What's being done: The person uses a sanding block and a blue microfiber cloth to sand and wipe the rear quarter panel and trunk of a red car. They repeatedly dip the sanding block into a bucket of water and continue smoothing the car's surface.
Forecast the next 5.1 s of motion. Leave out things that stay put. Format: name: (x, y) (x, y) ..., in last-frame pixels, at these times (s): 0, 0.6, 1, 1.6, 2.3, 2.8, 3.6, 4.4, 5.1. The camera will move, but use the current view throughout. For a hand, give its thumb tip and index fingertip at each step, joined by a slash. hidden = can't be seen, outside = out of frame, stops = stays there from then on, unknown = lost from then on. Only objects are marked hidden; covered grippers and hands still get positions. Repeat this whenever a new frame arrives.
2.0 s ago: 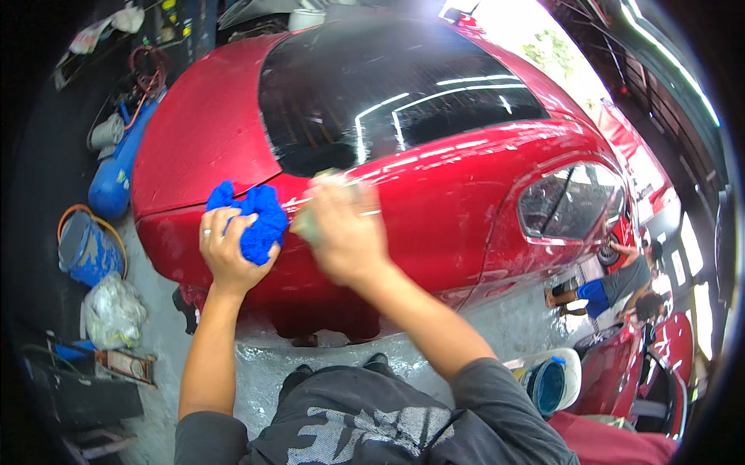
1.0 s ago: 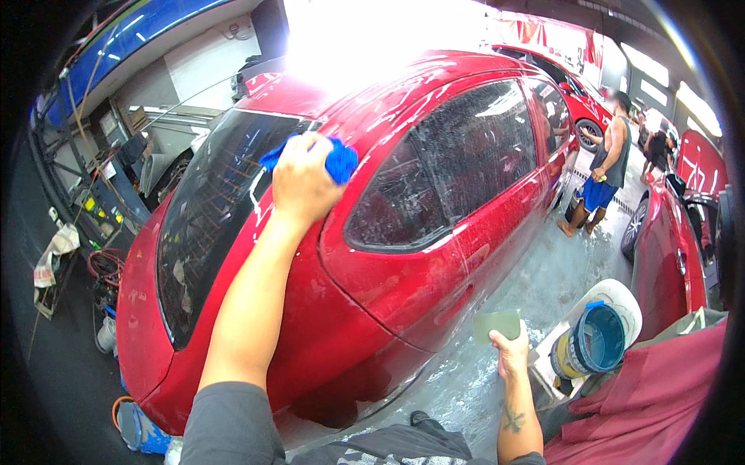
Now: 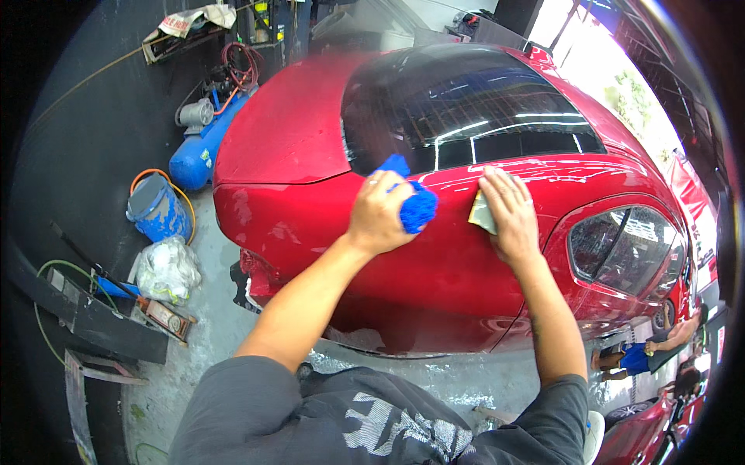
blue microfiber cloth: (410, 200) (242, 190) (244, 188) (243, 189) (242, 188) (241, 190) (259, 200) (175, 254) (174, 251)
gray-green sanding block: (484, 210) (372, 218) (352, 212) (359, 202) (339, 200) (376, 209) (291, 212) (226, 210) (233, 209)
left hand: (420, 216)/(412, 194) (252, 202)/(239, 182) (254, 201)/(240, 181) (254, 204)/(240, 183) (251, 202)/(238, 183) (253, 203)/(238, 185) (267, 213)/(253, 195) (178, 248)/(175, 244) (177, 245)/(178, 242)
right hand: (494, 211)/(484, 178) (379, 236)/(363, 188) (362, 227)/(345, 181) (365, 217)/(345, 177) (338, 220)/(322, 179) (375, 226)/(368, 185) (308, 226)/(291, 194) (235, 228)/(218, 194) (236, 223)/(227, 188)

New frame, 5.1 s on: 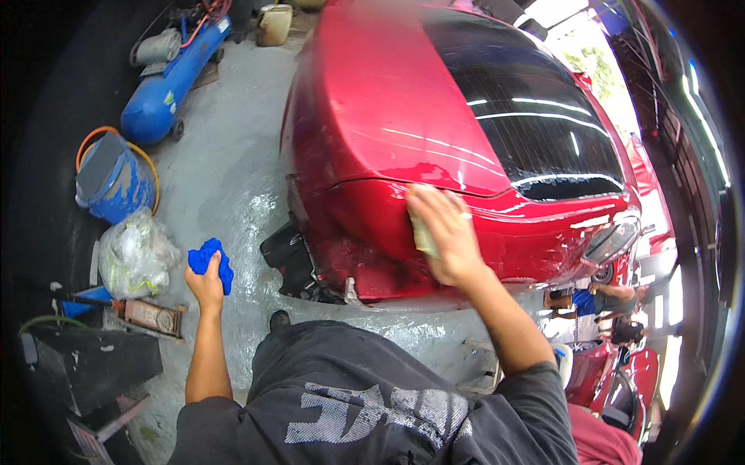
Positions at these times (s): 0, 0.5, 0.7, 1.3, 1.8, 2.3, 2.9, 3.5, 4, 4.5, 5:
blue microfiber cloth: (211, 264) (227, 252) (239, 225) (407, 170) (512, 217) (429, 186) (434, 180) (442, 190) stops
gray-green sanding block: (424, 226) (422, 232) (478, 230) (496, 331) (481, 339) (367, 368) (335, 212) (345, 187) (322, 208) (322, 207) (310, 198)
left hand: (215, 253)/(213, 248) (229, 237)/(229, 234) (240, 206)/(242, 200) (403, 189)/(435, 162) (511, 226)/(518, 210) (424, 199)/(447, 186) (431, 200)/(451, 176) (426, 199)/(447, 182) (426, 205)/(446, 180) (426, 206)/(445, 181) (425, 206)/(450, 187)
right hand: (419, 241)/(407, 193) (428, 245)/(431, 201) (480, 241)/(491, 204) (498, 329)/(503, 327) (483, 345)/(484, 347) (364, 366)/(384, 364) (303, 194)/(338, 197) (317, 173)/(352, 187) (301, 189)/(331, 196) (298, 187)/(328, 194) (299, 179)/(323, 200)

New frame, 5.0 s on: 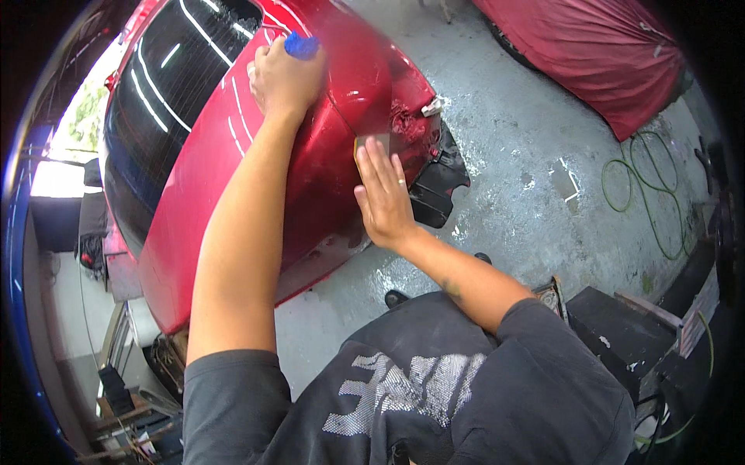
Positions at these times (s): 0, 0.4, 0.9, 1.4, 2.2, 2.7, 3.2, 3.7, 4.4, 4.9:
gray-green sanding block: (370, 150) (370, 147) (379, 135) (378, 102) (381, 162) (369, 140) (362, 162) (367, 127) (372, 103) (363, 152)
right hand: (358, 175)/(365, 135) (361, 168)/(374, 128) (366, 177)/(376, 136) (357, 135)/(381, 98) (368, 186)/(379, 144) (359, 175)/(368, 132) (360, 194)/(367, 159) (360, 163)/(377, 127) (360, 140)/(380, 104) (356, 173)/(373, 134)

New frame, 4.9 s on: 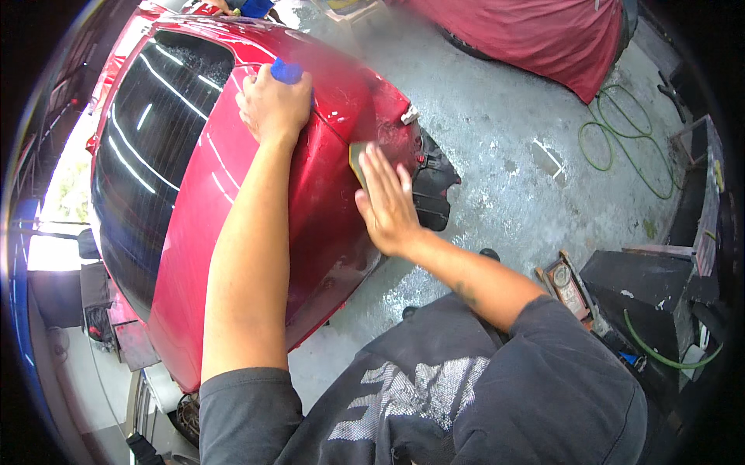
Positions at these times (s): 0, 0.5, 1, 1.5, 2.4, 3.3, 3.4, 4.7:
blue microfiber cloth: (285, 73) (287, 73) (289, 69) (292, 74) (300, 38) (263, 107) (261, 105) (259, 96)
gray-green sanding block: (361, 160) (354, 127) (360, 96) (351, 84) (337, 65) (335, 96) (335, 98) (330, 84)
left hand: (305, 75)/(274, 73) (304, 75)/(274, 72) (306, 72)/(275, 70) (311, 72)/(278, 71) (310, 37)/(293, 33) (267, 87)/(251, 105) (266, 88)/(250, 105) (264, 83)/(247, 99)
right hand: (358, 181)/(366, 142) (346, 160)/(362, 126) (358, 120)/(364, 94) (343, 68)/(338, 63) (341, 82)/(337, 68) (323, 93)/(307, 68) (329, 103)/(309, 77) (343, 110)/(319, 85)

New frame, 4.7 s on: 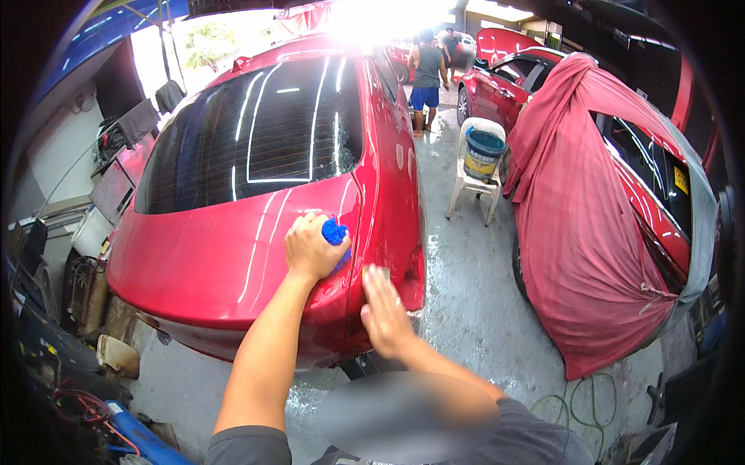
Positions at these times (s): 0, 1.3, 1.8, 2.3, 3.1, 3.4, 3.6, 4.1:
blue microfiber cloth: (335, 237) (340, 234) (331, 240) (332, 240) (340, 236) (350, 215) (353, 186) (360, 169)
gray-green sanding block: (377, 277) hidden (394, 254) (375, 276) (371, 289) (379, 261) (383, 244) (393, 208)
left hand: (346, 232)/(328, 229) (351, 229)/(333, 226) (345, 230)/(327, 231) (346, 231)/(329, 226) (349, 239)/(336, 226) (358, 215)/(346, 202) (363, 185)/(351, 176) (365, 167)/(354, 159)
right hand: (366, 301)/(371, 270) (396, 246)/(408, 228) (386, 266)/(399, 246) (361, 305)/(373, 271) (355, 321)/(365, 288) (381, 203)/(387, 183) (378, 216)/(381, 190) (392, 233)/(386, 204)

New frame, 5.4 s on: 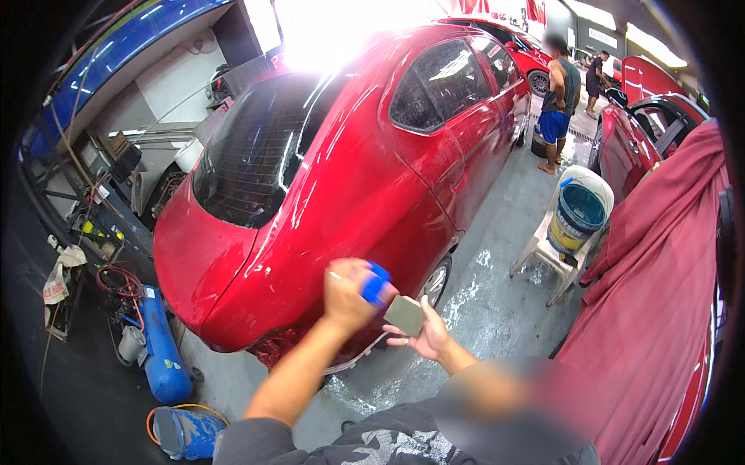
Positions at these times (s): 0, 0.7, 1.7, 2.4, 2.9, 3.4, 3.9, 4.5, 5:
blue microfiber cloth: (375, 285) (534, 402) (534, 430) (555, 436) (553, 401) (532, 353) (508, 282) (524, 218) (582, 201)
gray-green sanding block: (405, 315) hidden hidden hidden hidden hidden (517, 274) (575, 225) (593, 216)
left hand: (389, 290)/(372, 275) outside outside unknown
right hand: (429, 295)/(403, 297) (525, 398)/(529, 393) (523, 435)/(527, 419) (542, 438)/(548, 422) (544, 410)/(549, 389) (536, 344)/(531, 337) (508, 294)/(508, 261) (579, 220)/(576, 221) (593, 220)/(594, 217)

